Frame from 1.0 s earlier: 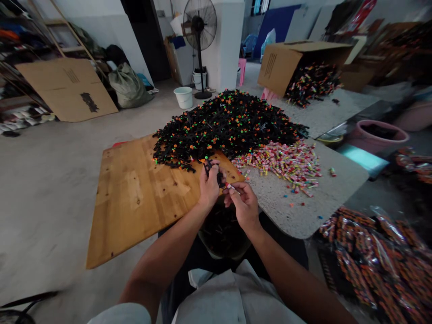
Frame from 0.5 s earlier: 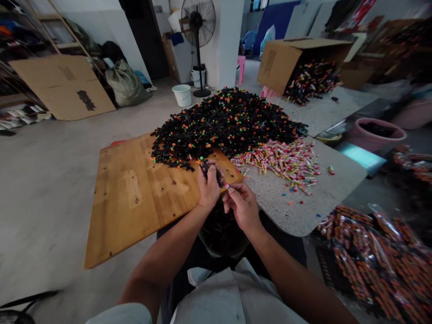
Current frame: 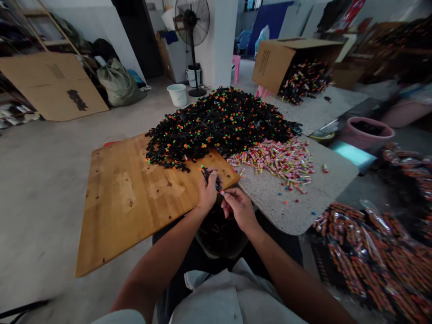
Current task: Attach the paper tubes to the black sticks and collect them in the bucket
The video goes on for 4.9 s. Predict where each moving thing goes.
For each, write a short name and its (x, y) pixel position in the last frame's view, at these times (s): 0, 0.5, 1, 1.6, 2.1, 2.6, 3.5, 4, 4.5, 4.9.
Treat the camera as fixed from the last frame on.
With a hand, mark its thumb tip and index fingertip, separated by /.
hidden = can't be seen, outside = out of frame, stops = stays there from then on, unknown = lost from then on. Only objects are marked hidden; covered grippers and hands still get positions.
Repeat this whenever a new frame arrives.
black plastic stick: hidden hidden (186, 174) (205, 189) (221, 187) (222, 190) (224, 193) (224, 196) (227, 198) (222, 220)
pink paper tube: hidden hidden hidden hidden (235, 187) (236, 189) (239, 192) (238, 193) (234, 196) (233, 219)
left hand: (213, 171)/(216, 172) (183, 174)/(188, 168) (189, 176)/(189, 175) (213, 180)/(214, 180) (230, 187)/(234, 185) (230, 192)/(237, 188) (232, 196)/(237, 191) (230, 198)/(237, 193) (231, 202)/(233, 204) (229, 224)/(228, 224)
right hand: (225, 193)/(225, 195) (258, 170)/(259, 169) (257, 171)/(262, 170) (260, 174)/(260, 174) (235, 190)/(229, 190) (238, 192)/(232, 190) (241, 186)/(239, 194) (239, 186)/(237, 195) (235, 189)/(233, 199) (237, 186)/(237, 195)

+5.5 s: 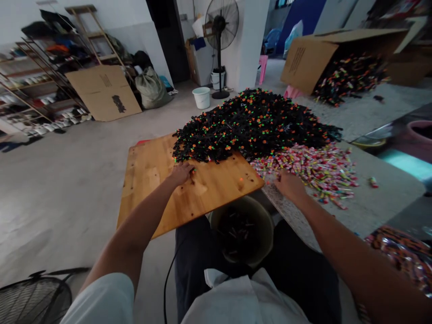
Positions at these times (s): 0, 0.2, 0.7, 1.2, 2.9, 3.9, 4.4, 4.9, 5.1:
black plastic stick: (191, 172) (190, 175) (233, 186) (242, 189) hidden hidden hidden hidden hidden
black plastic stick: hidden hidden hidden hidden (213, 166) (233, 179) (233, 182) stops
pink paper tube: hidden hidden hidden hidden hidden (250, 190) (251, 192) (251, 199) (252, 202)
left hand: (191, 176)/(193, 171) (191, 177)/(190, 173) (225, 177)/(223, 177) (235, 179)/(231, 176) (212, 162)/(212, 165) (235, 180)/(231, 180) (239, 183)/(233, 183) (243, 191)/(239, 188) (245, 197)/(242, 190)
right hand: (276, 180)/(278, 176) (271, 184)/(272, 184) (247, 196)/(246, 192) (253, 196)/(250, 193) (260, 172)/(265, 174) (249, 190)/(245, 191) (250, 192)/(247, 196) (250, 197)/(249, 201) (251, 198)/(249, 200)

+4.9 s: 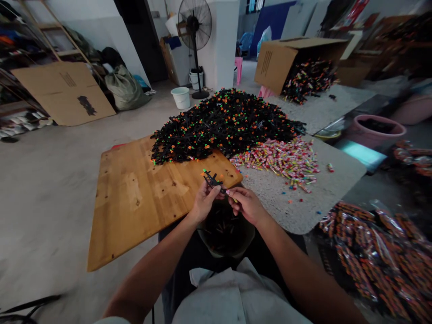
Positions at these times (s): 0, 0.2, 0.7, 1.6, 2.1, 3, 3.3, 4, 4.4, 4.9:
black plastic stick: hidden hidden hidden hidden hidden hidden (191, 153) (230, 185) (231, 187) (230, 190)
left hand: (221, 187)/(218, 184) (223, 192)/(221, 186) (221, 196)/(222, 193) (208, 172)/(206, 172) (211, 144)/(201, 136) (204, 154)/(203, 153) (192, 144)/(190, 149) (231, 190)/(236, 184) (231, 194)/(235, 184) (232, 195)/(235, 186)
right hand: (228, 192)/(228, 196) (227, 192)/(228, 195) (225, 197)/(224, 203) (245, 207)/(242, 210) (251, 162)/(254, 156) (261, 182)/(258, 182) (264, 180)/(263, 182) (238, 187)/(236, 184) (243, 187)/(238, 187) (239, 188)/(236, 187)

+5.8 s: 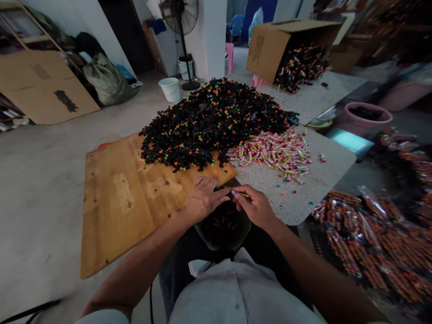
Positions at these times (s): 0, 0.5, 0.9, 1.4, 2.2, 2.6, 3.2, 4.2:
black plastic stick: (227, 193) (227, 197) (229, 197) (228, 203) (223, 206) (224, 207) (225, 206) (227, 211)
pink paper tube: (236, 193) (236, 196) (238, 197) (235, 201) (231, 204) (229, 206) (234, 203) (237, 208)
left hand: (227, 199)/(230, 190) (228, 200)/(229, 192) (229, 202)/(231, 193) (228, 209)/(228, 202) (227, 214)/(225, 204) (229, 217)/(228, 203) (228, 212)/(228, 203) (232, 218)/(227, 211)
right hand: (235, 196)/(231, 193) (235, 197)/(232, 195) (236, 198)/(233, 197) (233, 202)/(231, 202) (231, 204)/(230, 205) (231, 203)/(232, 212) (234, 204)/(233, 201) (237, 213)/(231, 208)

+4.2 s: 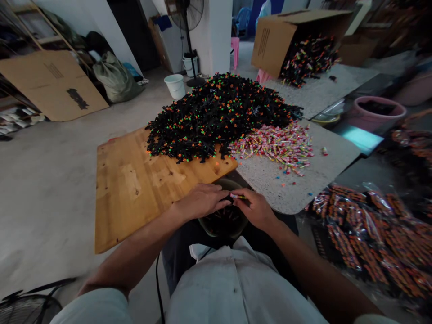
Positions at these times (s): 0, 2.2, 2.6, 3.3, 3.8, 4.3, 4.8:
black plastic stick: hidden hidden hidden (226, 167) (228, 174) (230, 176) (230, 179)
pink paper tube: hidden hidden hidden (237, 168) (240, 171) (239, 175) (238, 179)

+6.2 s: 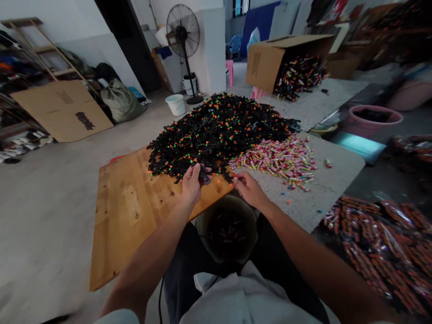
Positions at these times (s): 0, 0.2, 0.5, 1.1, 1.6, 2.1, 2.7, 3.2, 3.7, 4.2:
black plastic stick: (203, 175) (210, 180) (211, 181) (212, 185) (212, 188) (214, 189) (212, 194) hidden hidden hidden
pink paper tube: (236, 180) (232, 185) (223, 196) (221, 198) (223, 197) (223, 199) (226, 200) hidden hidden hidden
black plastic stick: hidden hidden hidden hidden hidden hidden hidden hidden (223, 173) (226, 185)
pink paper tube: hidden hidden hidden hidden hidden hidden hidden hidden (247, 170) (236, 182)
left hand: (200, 163)/(203, 166) (207, 166)/(209, 172) (206, 166)/(210, 174) (205, 171)/(211, 177) (205, 174)/(210, 180) (206, 177)/(210, 183) (206, 187)/(211, 192) (223, 175)/(219, 179) (228, 177)/(223, 176) (232, 187)/(232, 189)

